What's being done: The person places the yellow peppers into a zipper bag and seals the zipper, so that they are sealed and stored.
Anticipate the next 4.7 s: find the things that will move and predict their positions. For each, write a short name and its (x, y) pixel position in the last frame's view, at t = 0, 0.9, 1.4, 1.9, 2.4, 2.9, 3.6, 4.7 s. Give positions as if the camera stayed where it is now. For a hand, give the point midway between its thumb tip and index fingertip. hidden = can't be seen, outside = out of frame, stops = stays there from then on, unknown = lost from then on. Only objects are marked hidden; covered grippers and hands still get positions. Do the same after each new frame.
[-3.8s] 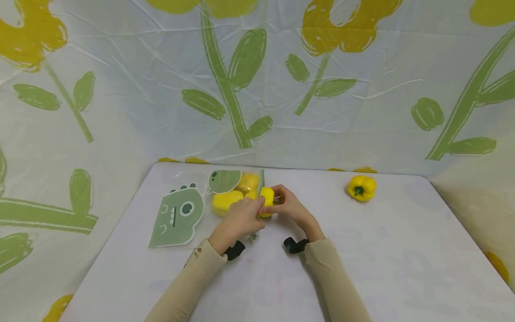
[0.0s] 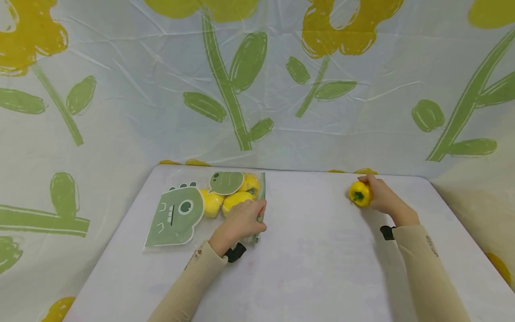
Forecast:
yellow bell pepper: (360, 193) (351, 203) (337, 181) (309, 170) (283, 188) (272, 195) (265, 198) (263, 197)
right hand: (369, 193) (352, 205) (336, 177) (310, 163) (287, 182) (276, 190) (269, 193) (267, 192)

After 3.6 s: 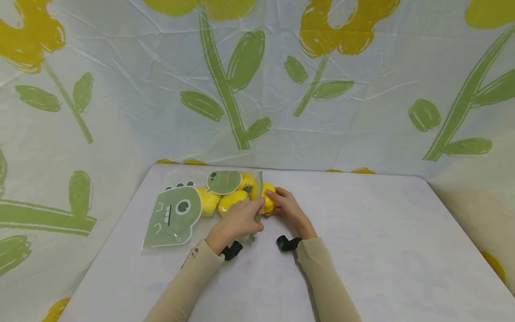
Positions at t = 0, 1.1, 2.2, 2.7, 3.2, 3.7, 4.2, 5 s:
yellow bell pepper: (233, 203) (233, 203) (233, 203) (233, 203) (233, 203) (233, 203) (233, 203) (218, 212)
yellow bell pepper: (263, 198) (261, 196) (254, 196) (252, 195) (247, 195) (245, 196) (245, 196) (251, 198)
yellow bell pepper: (207, 202) (207, 202) (207, 202) (207, 202) (207, 202) (207, 202) (207, 202) (200, 187)

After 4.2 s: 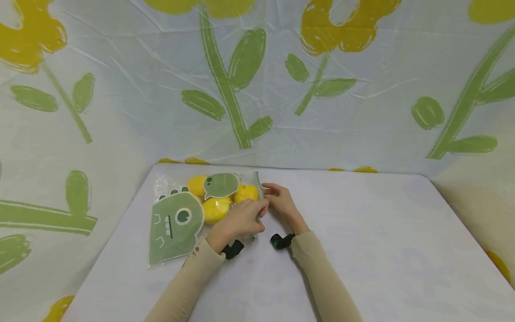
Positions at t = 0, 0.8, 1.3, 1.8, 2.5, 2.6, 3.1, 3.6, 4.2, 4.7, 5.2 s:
clear zipper bag with green dinosaur print: (205, 215) (207, 213) (216, 210) stops
yellow bell pepper: (217, 210) (219, 211) (230, 212) stops
yellow bell pepper: (246, 196) (252, 198) (265, 200) (266, 201) (260, 203) stops
yellow bell pepper: (198, 186) (201, 186) (214, 184) stops
left hand: (261, 222) (265, 226) (274, 233) (274, 233) (272, 235) (272, 235) (280, 224) (264, 244) (272, 240) (271, 246) (270, 247)
right hand: (264, 192) (265, 185) (278, 185) (279, 194) (278, 194) (278, 195) (282, 205) (276, 249) (277, 247) (278, 247) (277, 240)

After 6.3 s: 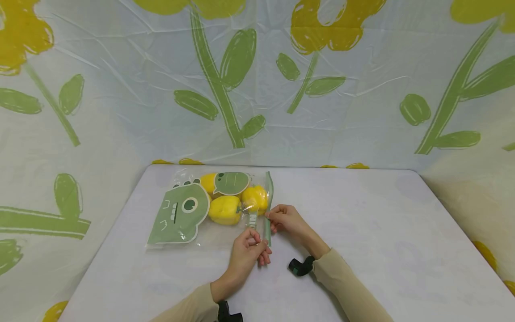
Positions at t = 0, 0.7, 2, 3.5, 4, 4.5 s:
left hand: (265, 244) (266, 245) (266, 246) (267, 246) (267, 246) (194, 194)
right hand: (268, 216) (269, 211) (267, 176) (272, 205) stops

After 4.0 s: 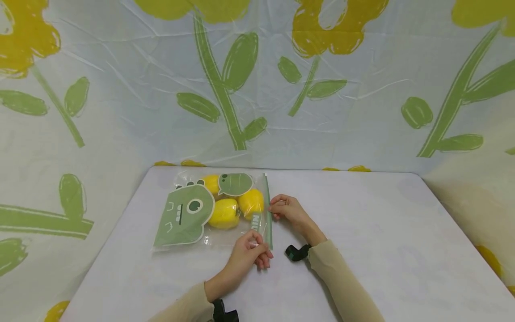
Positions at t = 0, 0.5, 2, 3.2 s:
clear zipper bag with green dinosaur print: (215, 211) (214, 211) (271, 210) (269, 204)
yellow bell pepper: (224, 214) (224, 214) (278, 214) (275, 208)
yellow bell pepper: (251, 203) (251, 203) (303, 202) (301, 199)
yellow bell pepper: (212, 184) (212, 184) (261, 183) (262, 178)
left hand: (268, 247) (195, 195) (226, 193) (226, 187)
right hand: (271, 208) (271, 207) (322, 201) (322, 198)

